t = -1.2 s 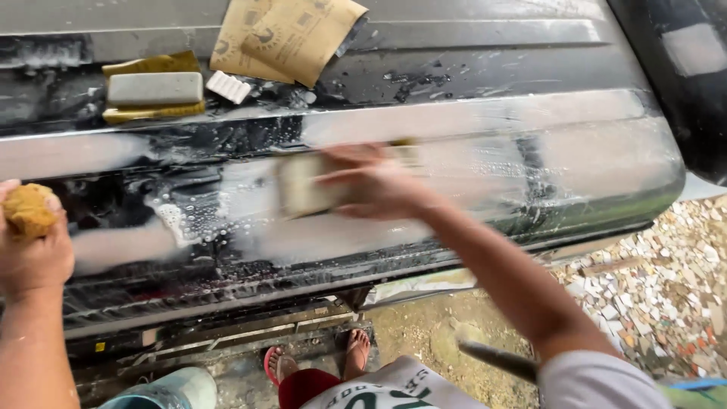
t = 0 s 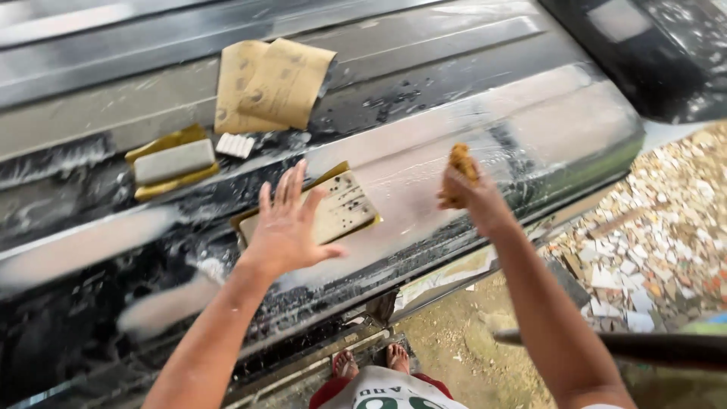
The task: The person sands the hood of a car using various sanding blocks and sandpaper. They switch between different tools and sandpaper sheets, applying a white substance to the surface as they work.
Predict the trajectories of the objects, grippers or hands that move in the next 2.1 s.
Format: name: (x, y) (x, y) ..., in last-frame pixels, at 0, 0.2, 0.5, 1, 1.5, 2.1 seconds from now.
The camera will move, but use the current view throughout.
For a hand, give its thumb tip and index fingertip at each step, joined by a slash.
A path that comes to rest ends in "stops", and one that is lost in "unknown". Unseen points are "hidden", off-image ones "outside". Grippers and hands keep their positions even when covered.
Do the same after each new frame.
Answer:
large sanding block with sandpaper: (309, 216) (312, 213) (396, 132) (427, 125) (441, 126) (464, 119)
yellow-brown sponge: (459, 174) (446, 150) (357, 102) (583, 115) (605, 107) (644, 178)
left hand: (352, 254)/(326, 196) (340, 244)/(334, 200) (389, 181)/(385, 146) (443, 147)/(456, 122) (456, 150)/(472, 122) (482, 142)/(486, 117)
right hand: (447, 177)/(449, 160) (433, 158)/(434, 136) (337, 113)/(341, 107) (568, 114)/(584, 106) (591, 108)/(608, 103) (635, 171)/(639, 178)

